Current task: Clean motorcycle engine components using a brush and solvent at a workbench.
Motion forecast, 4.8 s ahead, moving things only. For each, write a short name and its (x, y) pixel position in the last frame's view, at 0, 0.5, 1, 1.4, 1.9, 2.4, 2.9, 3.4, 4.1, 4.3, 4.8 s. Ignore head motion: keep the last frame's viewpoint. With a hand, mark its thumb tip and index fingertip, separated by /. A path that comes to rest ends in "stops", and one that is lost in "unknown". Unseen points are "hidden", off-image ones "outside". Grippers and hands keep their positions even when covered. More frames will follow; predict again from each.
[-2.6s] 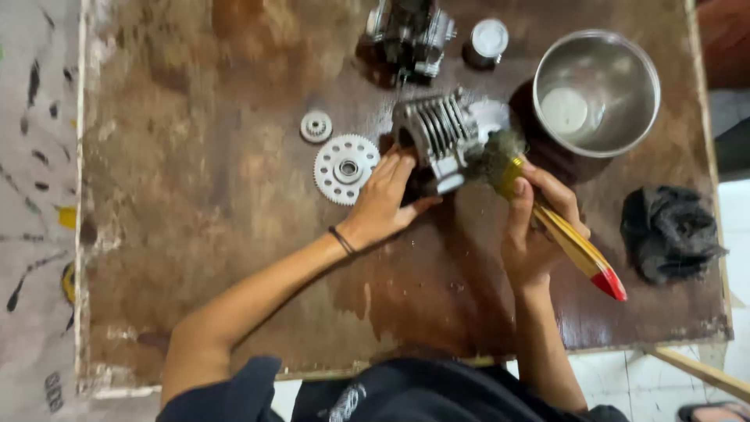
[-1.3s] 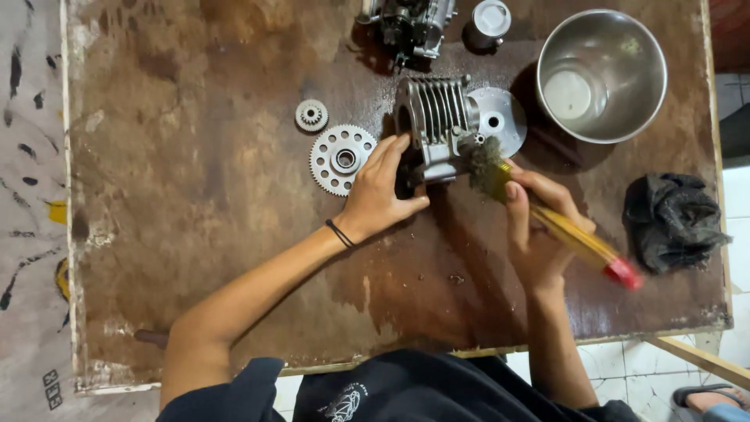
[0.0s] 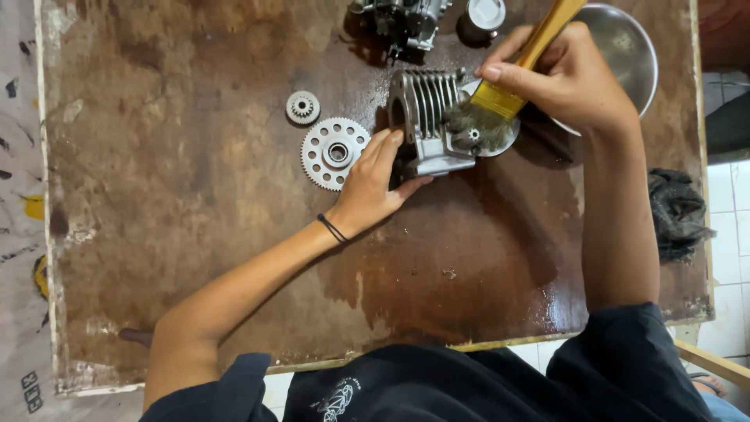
yellow paintbrush with red tip: (527, 59) (516, 48) (471, 48) (462, 50) (489, 41) (496, 40) (486, 45) (502, 52) (513, 52) (484, 40) (518, 20)
right hand: (490, 75)/(492, 75) (493, 57)/(489, 60) (444, 98)/(453, 75) (436, 108)/(450, 83) (450, 75)/(461, 61) (452, 60)/(469, 46) (438, 72)/(438, 55) (443, 83)/(435, 61) (451, 91)/(449, 69) (438, 63)/(437, 46) (474, 32)/(472, 20)

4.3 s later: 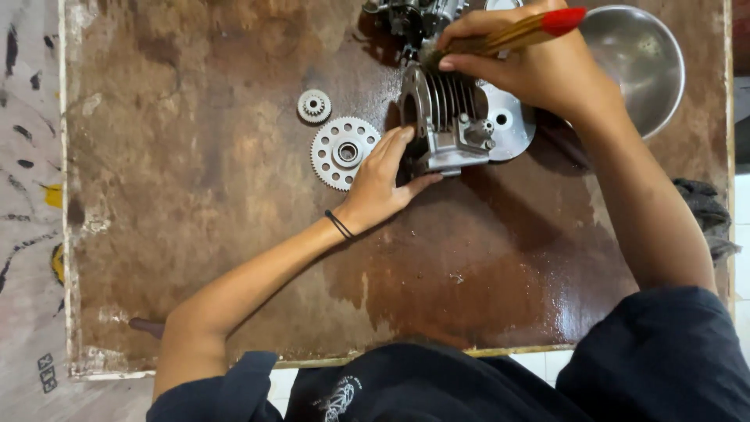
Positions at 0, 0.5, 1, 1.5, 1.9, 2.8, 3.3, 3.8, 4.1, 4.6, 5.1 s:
finned metal engine cylinder block: (444, 118) (444, 121) (446, 121) (446, 120) (448, 134) (455, 121) (447, 130) (452, 145) (449, 140) stops
yellow paintbrush with red tip: (498, 41) (535, 20) (681, 38) (692, 114) (527, 162) (571, 121) (564, 118) (551, 182) (553, 186) (567, 153) (572, 163)
left hand: (437, 178)/(411, 130) (437, 180)/(418, 131) (437, 179)/(418, 131) (441, 152)/(425, 120) (427, 114)/(433, 128) (458, 175)/(450, 142) (454, 185)/(444, 155) (451, 203)/(442, 166) (448, 200)/(439, 158) (452, 196)/(440, 164) (456, 191)/(438, 153)
right hand: (450, 63)/(450, 46) (488, 32)/(486, 20) (649, 49)/(655, 39) (656, 95)/(650, 74) (467, 145)/(480, 117) (479, 125)/(485, 109) (487, 111)/(495, 99) (465, 161)/(472, 144) (470, 163)/(480, 146) (478, 144)/(487, 131) (492, 134)/(506, 123)

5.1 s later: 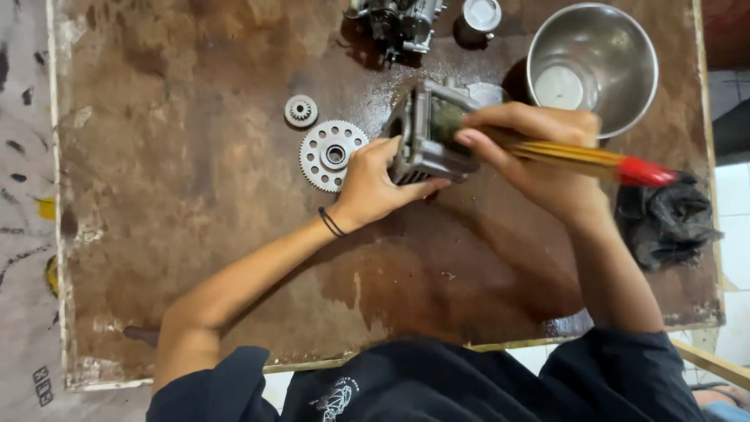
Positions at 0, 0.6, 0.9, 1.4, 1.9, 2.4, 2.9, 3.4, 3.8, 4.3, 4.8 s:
finned metal engine cylinder block: (431, 134) (438, 147) (435, 140) (409, 144) (419, 142) (423, 150) (420, 136) (421, 144) stops
yellow paintbrush with red tip: (546, 151) (647, 65) (650, 61) (395, 136) (418, 133) (414, 82) (383, 184) (422, 151) (450, 166) (480, 128) (472, 150)
left hand: (440, 186)/(422, 150) (431, 197)/(422, 170) (418, 200)/(427, 124) (365, 95)/(408, 95) (374, 100)/(412, 93) (370, 103)/(400, 94) (366, 95)/(411, 94) (368, 95)/(415, 94) (367, 93)/(413, 92) (396, 114)/(416, 94) (389, 112)/(414, 95)
right hand: (468, 127)/(482, 116) (624, 61)/(631, 58) (605, 55)/(610, 40) (393, 148)/(409, 129) (401, 160)/(399, 135) (395, 116)/(394, 89) (385, 191)/(375, 167) (415, 181)/(403, 160) (440, 180)/(428, 159) (453, 152)/(444, 135) (447, 181)/(438, 165)

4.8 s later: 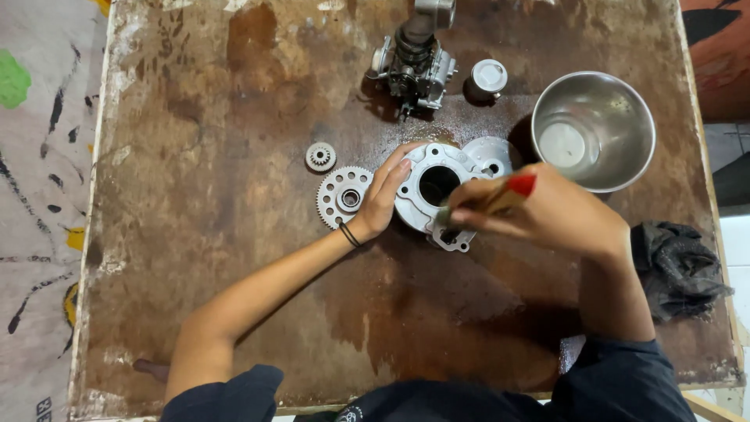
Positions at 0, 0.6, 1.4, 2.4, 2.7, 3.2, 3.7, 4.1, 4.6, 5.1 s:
yellow paintbrush with red tip: (484, 203) (484, 228) (501, 178) (483, 150) (468, 148) (429, 161) (426, 187) (436, 174) (439, 157) (427, 189)
left hand: (406, 163)/(429, 148) (390, 149)/(427, 146) (391, 152)/(428, 147) (383, 151)/(422, 147) (388, 150)/(420, 150) (388, 157)/(414, 150) (389, 153)/(420, 153) stops
right hand: (461, 231)/(453, 216) (465, 246)/(454, 232) (465, 212)/(458, 201) (443, 166)/(451, 148) (431, 146)/(448, 144) (393, 175)/(408, 155) (402, 191)/(419, 177) (407, 187)/(411, 167) (425, 163)/(434, 145) (408, 194)/(406, 170)

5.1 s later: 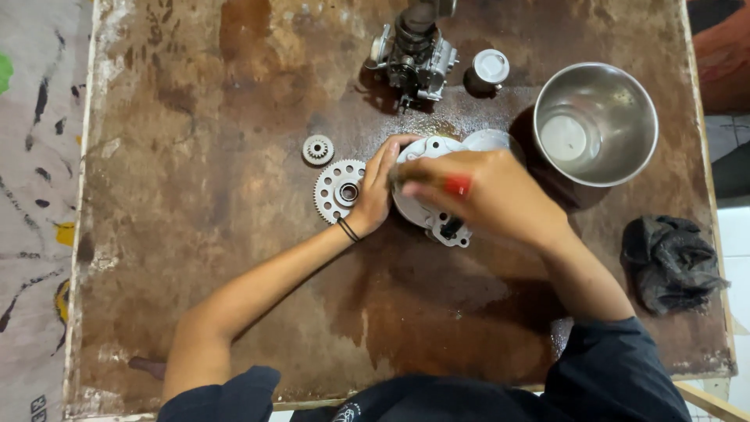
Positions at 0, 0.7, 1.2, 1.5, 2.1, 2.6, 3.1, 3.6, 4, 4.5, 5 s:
yellow paintbrush with red tip: (428, 181) (430, 174) (413, 217) (426, 213) (441, 216) (427, 171) (421, 180) (435, 142) (424, 167) (445, 131) (429, 168)
right hand: (408, 186)/(407, 162) (411, 193)/(407, 172) (404, 225)/(403, 205) (417, 230)/(414, 211) (422, 225)/(412, 205) (404, 197)/(406, 172) (395, 194)/(402, 170) (409, 156)/(421, 135) (402, 171)/(416, 153) (417, 152)/(432, 133) (405, 191)/(412, 169)

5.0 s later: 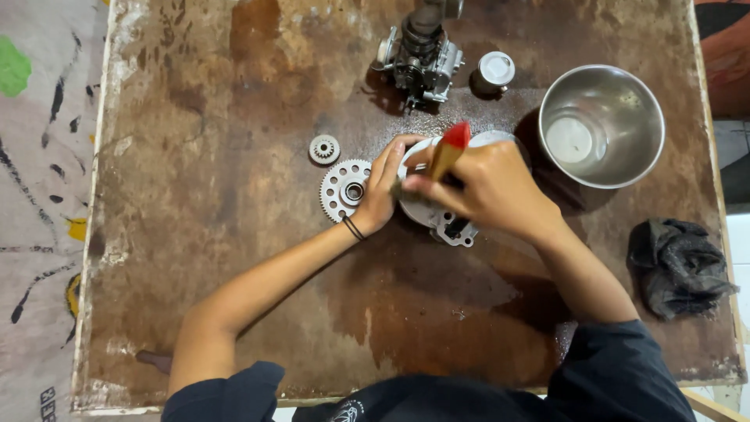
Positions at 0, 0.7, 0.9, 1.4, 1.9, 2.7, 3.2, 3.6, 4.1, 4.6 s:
yellow paintbrush with red tip: (434, 166) (432, 153) (431, 176) (444, 144) (435, 171) (430, 171) (460, 127) (439, 165) (444, 144) (446, 169)
right hand: (409, 189)/(417, 167) (411, 176)/(423, 158) (409, 189)/(419, 172) (418, 156)/(436, 141) (411, 187)/(420, 168) (412, 172)/(424, 153) (427, 140)/(447, 128) (412, 166)/(424, 145) (415, 170)/(430, 149) (418, 194)/(420, 176)

